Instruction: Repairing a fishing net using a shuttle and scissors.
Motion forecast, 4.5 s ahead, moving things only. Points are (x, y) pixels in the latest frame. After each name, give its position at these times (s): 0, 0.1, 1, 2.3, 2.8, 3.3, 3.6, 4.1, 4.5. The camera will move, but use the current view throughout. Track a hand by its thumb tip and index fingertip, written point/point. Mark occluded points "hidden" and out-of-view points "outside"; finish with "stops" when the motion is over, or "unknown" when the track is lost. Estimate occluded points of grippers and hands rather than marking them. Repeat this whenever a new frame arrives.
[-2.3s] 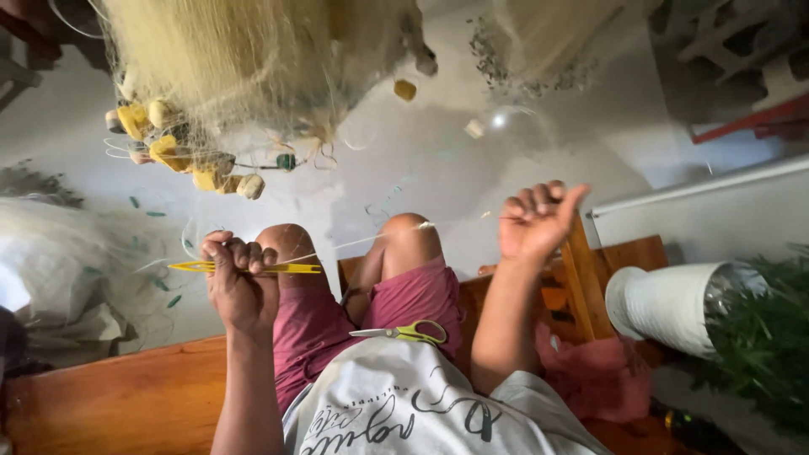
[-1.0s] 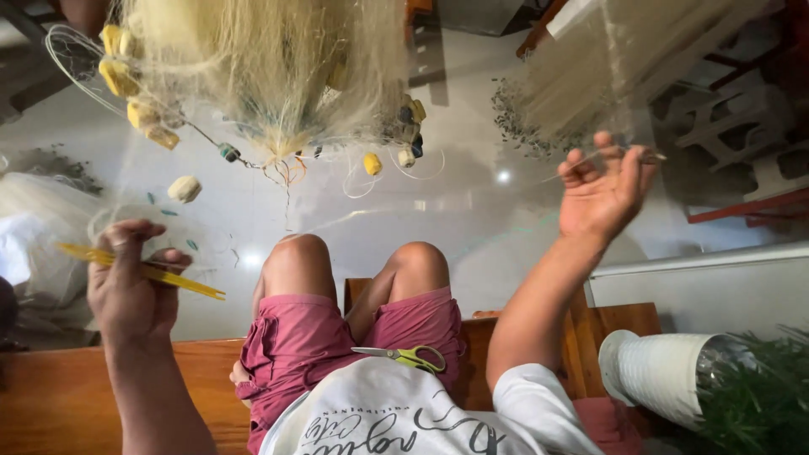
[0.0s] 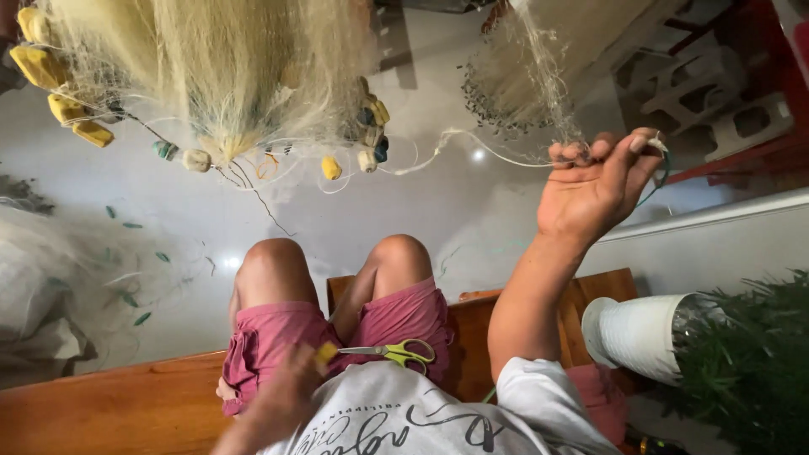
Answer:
yellow netting shuttle: (316, 363) (317, 381) hidden (492, 38) (367, 110) (403, 126) (401, 138) (418, 142) (433, 125)
pale fishing net with yellow floats: (209, 73) (213, 71) (229, 65) (283, 59) (276, 68) (259, 84) (236, 82) (219, 84) (207, 79)
left hand: (316, 367)/(313, 347) (339, 372)/(341, 364) (336, 365)/(342, 341) outside (302, 68)/(321, 71) (381, 81)/(360, 100) (408, 93)/(368, 114) (444, 105)/(396, 115) (403, 66)/(422, 86)
right hand: (635, 136)/(632, 139) (636, 137)/(632, 140) (665, 142)/(661, 143) (736, 151)/(733, 150) (711, 113)/(700, 121) (661, 107)/(656, 113) (650, 102)/(647, 106) (486, 75)/(431, 88) (463, 35)/(458, 50)

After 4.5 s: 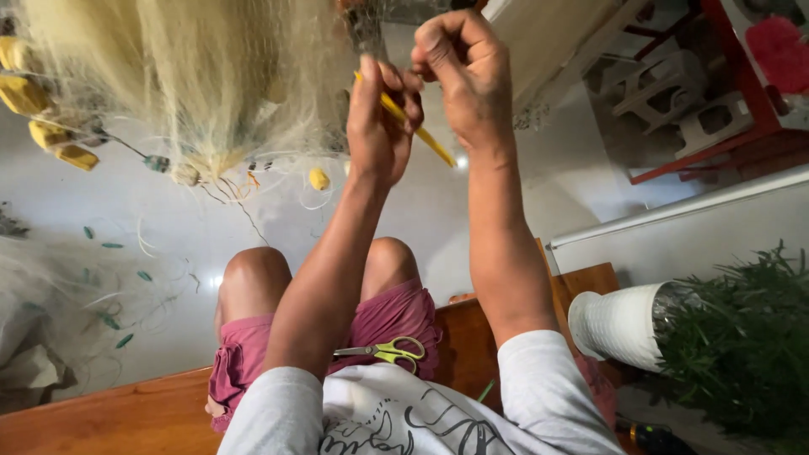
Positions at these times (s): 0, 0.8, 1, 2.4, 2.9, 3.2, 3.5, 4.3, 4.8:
yellow netting shuttle: (404, 119) (422, 76) (404, 66) (350, 138) (325, 124) (308, 129) (315, 119) (312, 139) (296, 136)
pale fishing net with yellow floats: (183, 78) (186, 75) (189, 70) (230, 84) (228, 77) (215, 79) (211, 85) (198, 95) (180, 93)
left hand: (373, 64)/(392, 83) (362, 4)/(399, 4) outside/(379, 6) (295, 80)/(317, 85) (293, 60)/(312, 75) (266, 64)/(294, 79) (289, 36)/(282, 70) (312, 94)/(299, 92) (326, 78)/(274, 90)
right hand: (425, 31)/(423, 47) (454, 19)/(456, 36) (472, 15)/(474, 34) (418, 30)/(413, 36) outside outside (404, 5)/(398, 14) (410, 23)/(397, 35) (380, 43)/(375, 48)

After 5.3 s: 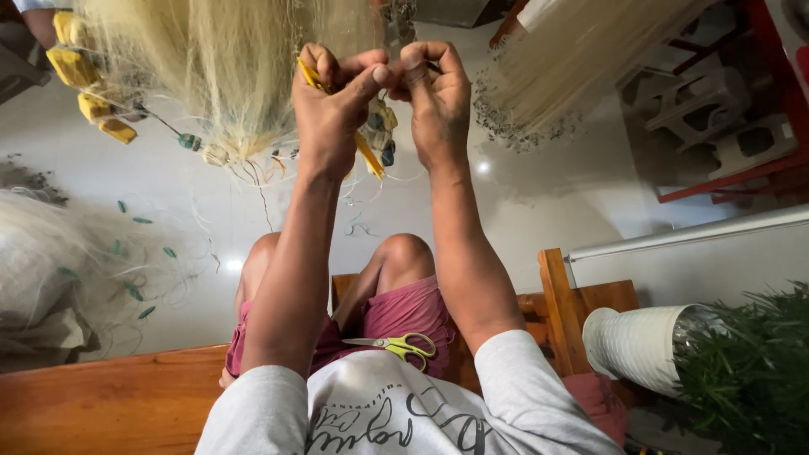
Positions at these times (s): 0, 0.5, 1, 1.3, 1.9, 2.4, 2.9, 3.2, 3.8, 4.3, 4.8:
yellow netting shuttle: (346, 124) (355, 117) (352, 118) (359, 122) (354, 132) (352, 132) (342, 129) (338, 129) (333, 133) (332, 133) (335, 139)
green-handled scissors: (393, 344) (393, 344) (396, 344) (398, 337) (444, 213) (418, 159) (411, 151) (409, 141) (452, 26) (457, 23) (405, 80)
pale fishing net with yellow floats: (227, 70) (224, 70) (236, 71) (255, 79) (275, 86) (281, 84) (261, 82) (236, 80) (219, 77) (225, 76) (239, 79)
left hand: (386, 67)/(327, 78) (401, 70)/(382, 41) (374, 59)/(369, 63) (381, 66)/(378, 73) (372, 76)/(373, 81) (372, 76)/(370, 81) (362, 72)/(359, 78) (356, 72)/(353, 78) (309, 64)/(341, 54) (287, 76)/(318, 89) (281, 77)/(311, 92)
right hand: (409, 54)/(406, 60) (418, 207)/(403, 239) (402, 357)/(414, 350) (411, 349)/(405, 338) (447, 244)/(427, 207) (429, 200)/(405, 169) (420, 195)/(397, 158) (418, 180)/(402, 141) (412, 30)/(440, 28) (419, 28)/(454, 12) (426, 100)/(415, 53)

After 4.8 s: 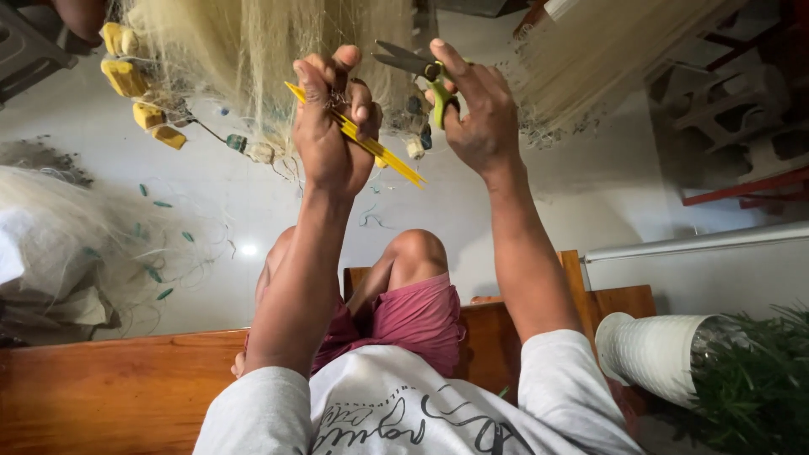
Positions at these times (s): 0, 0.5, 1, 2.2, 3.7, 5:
yellow netting shuttle: (354, 133) (357, 134) (352, 133) (348, 126) (329, 145) (339, 140)
green-handled scissors: (429, 73) (424, 75) (455, 74) (443, 40) (415, 115) (412, 114)
pale fishing net with yellow floats: (259, 70) (263, 71) (263, 70) (271, 62) (238, 73) (280, 68)
left hand: (301, 68)/(331, 83) (308, 69)/(335, 90) (317, 73)/(341, 79) (298, 75)/(327, 83) (340, 97)/(302, 102) (356, 93)/(320, 101)
right hand: (449, 94)/(440, 45) (434, 91)/(435, 44) (443, 93)/(453, 44) (394, 60)/(419, 32) (419, 136)/(417, 93) (430, 139)/(411, 95)

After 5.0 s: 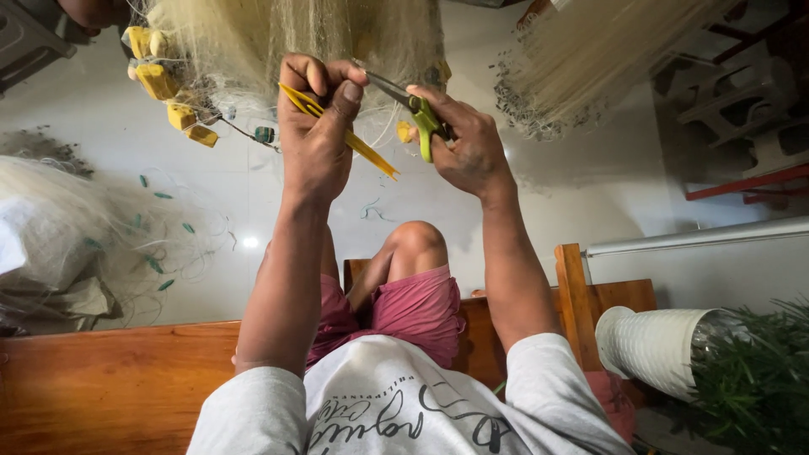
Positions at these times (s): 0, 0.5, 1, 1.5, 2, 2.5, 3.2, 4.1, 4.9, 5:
yellow netting shuttle: (339, 131) (344, 134) (337, 133) (284, 114) (336, 116) (374, 124) (392, 17) (478, 30) (544, 21) (540, 19)
green-handled scissors: (413, 105) (419, 114) (413, 106) (400, 317) (404, 337) stops
pale fishing net with yellow floats: (278, 57) (268, 63) (251, 59) (240, 24) (262, 27) (289, 34) (272, 40) (268, 36) (301, 20) (302, 19)
left hand: (356, 83)/(319, 92) (362, 89)/(325, 96) (354, 85)/(316, 95) (279, 58)/(256, 66) (337, 62)/(317, 57) (369, 79)/(347, 61) (334, 78)/(337, 79) (336, 38)/(329, 44) (340, 34)/(359, 63) (354, 47)/(364, 61)
right hand: (431, 131)/(412, 86) (415, 139)/(415, 93) (425, 130)/(411, 85) (412, 305)/(414, 321) (397, 272)/(398, 277) (390, 144)/(389, 122) outside outside/(431, 4) outside outside

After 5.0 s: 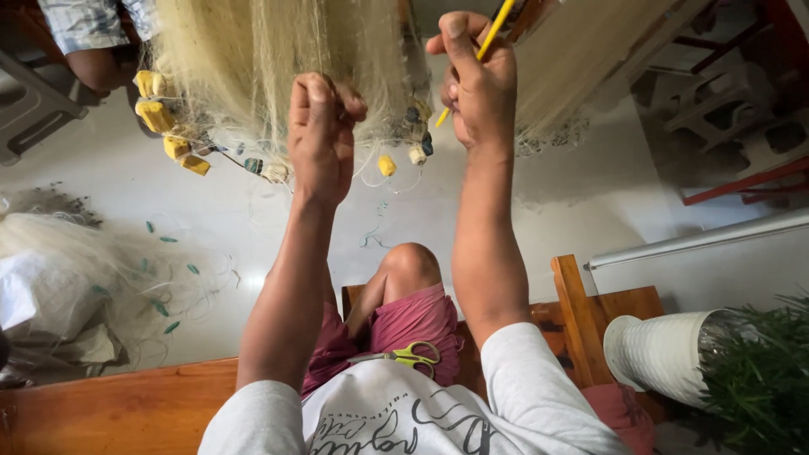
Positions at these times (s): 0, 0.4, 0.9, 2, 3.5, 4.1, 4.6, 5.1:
yellow netting shuttle: (482, 52) (491, 58) (535, 61) (601, 91) (367, 120) (373, 25) (331, 59) (444, 10)
pale fishing net with yellow floats: (272, 70) (278, 70) (260, 78) (276, 87) (221, 90) (207, 88) (224, 72) (263, 69)
left hand: (318, 89)/(330, 100) (320, 108)/(306, 105) (354, 133)/(303, 111) (318, 118)/(275, 114) (339, 134)/(298, 119) (274, 125)/(280, 121) (255, 97)/(274, 110) (333, 27)/(306, 65)
right hand: (455, 22)/(446, 28) (508, 36)/(475, 42) (562, 34)/(535, 41) (622, 84)/(621, 67) (342, 146)/(340, 117) (327, 39)/(324, 45) outside (417, 8)/(415, 8)

